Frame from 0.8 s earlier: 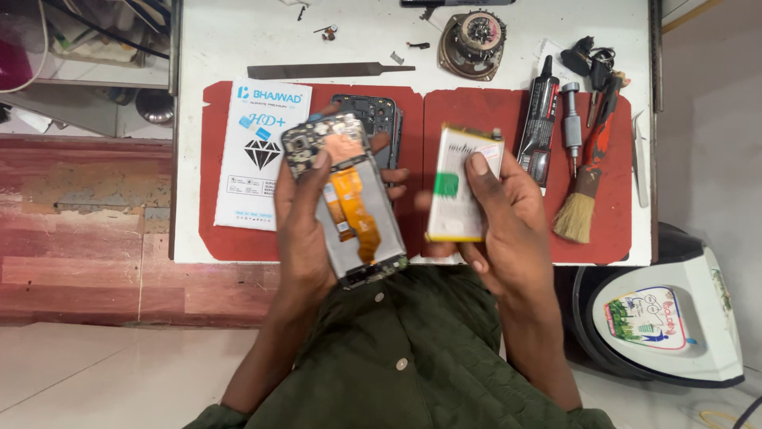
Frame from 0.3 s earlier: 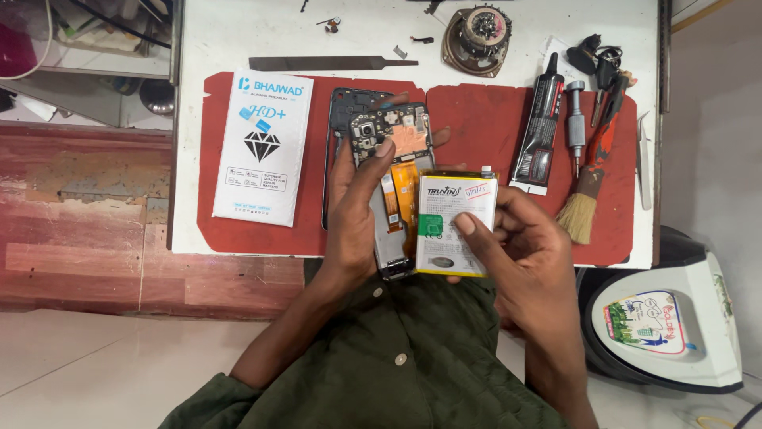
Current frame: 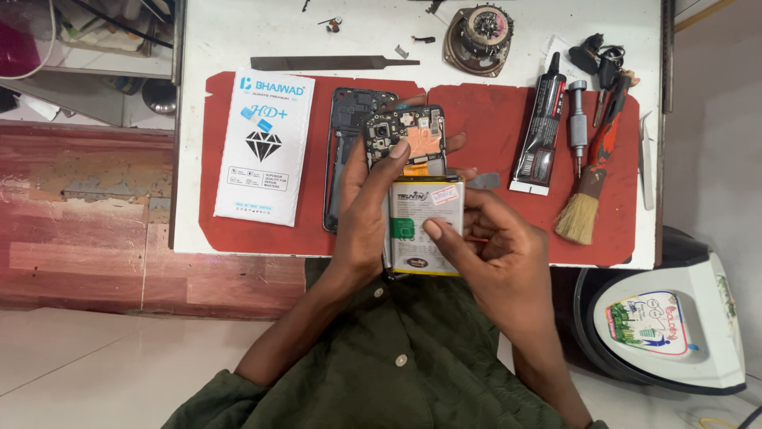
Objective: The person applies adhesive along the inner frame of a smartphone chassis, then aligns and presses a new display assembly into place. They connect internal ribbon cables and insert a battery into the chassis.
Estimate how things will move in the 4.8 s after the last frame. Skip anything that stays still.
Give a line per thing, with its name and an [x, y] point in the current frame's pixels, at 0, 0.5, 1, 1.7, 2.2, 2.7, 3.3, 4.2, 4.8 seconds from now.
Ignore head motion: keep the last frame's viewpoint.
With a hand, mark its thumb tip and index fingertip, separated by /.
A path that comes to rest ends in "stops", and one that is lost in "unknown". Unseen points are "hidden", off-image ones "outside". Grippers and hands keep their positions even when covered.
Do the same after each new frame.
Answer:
open smartphone chassis with circuit board: [412, 188] [412, 189] [415, 190] [409, 188] [404, 185] [417, 185] [425, 190] [426, 198] [421, 198]
yellow-edged phone battery: [426, 226] [419, 221] [422, 217] [417, 215] [414, 212] [423, 211] [428, 218] [428, 227] [425, 229]
left hand: [397, 145]/[417, 107] [400, 147]/[410, 107] [403, 146]/[415, 106] [396, 147]/[409, 103] [392, 145]/[400, 103] [438, 183]/[423, 98] [448, 193]/[431, 114] [447, 205]/[443, 144] [438, 204]/[437, 136]
right hand: [435, 227]/[438, 200] [424, 223]/[455, 171] [427, 216]/[457, 176] [425, 216]/[459, 181] [417, 207]/[460, 170] [437, 205]/[474, 173] [478, 189]/[488, 161] [457, 184]/[476, 129] [455, 191]/[471, 133]

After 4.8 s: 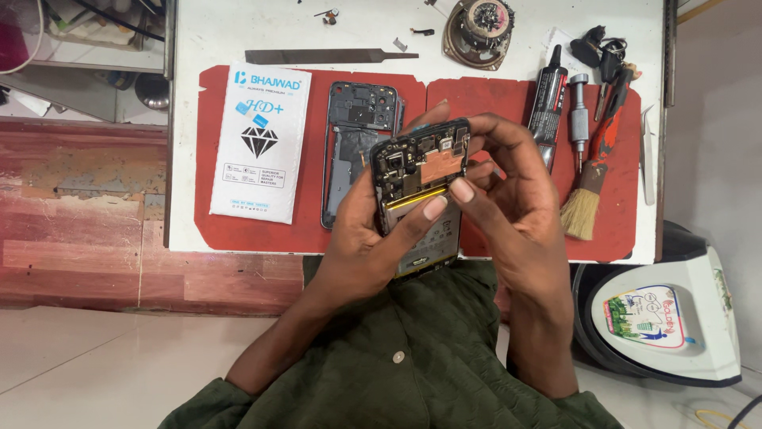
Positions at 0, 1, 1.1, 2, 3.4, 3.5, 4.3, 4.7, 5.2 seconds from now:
open smartphone chassis with circuit board: [420, 195] [424, 195] [427, 197] [437, 201] [432, 199] [434, 201] [436, 209] [441, 211] [422, 203]
left hand: [438, 201]/[437, 131] [443, 205]/[442, 139] [446, 207]/[442, 141] [452, 219]/[456, 157] [448, 222]/[455, 156] [452, 220]/[452, 150] [452, 232]/[462, 168] [455, 236]/[467, 175] [440, 214]/[436, 140]
right hand: [455, 188]/[471, 127] [456, 192]/[477, 131] [458, 193]/[480, 129] [460, 197]/[491, 151] [467, 201]/[482, 148] [464, 205]/[484, 147] [475, 209]/[489, 157] [478, 209]/[495, 162] [461, 197]/[474, 136]

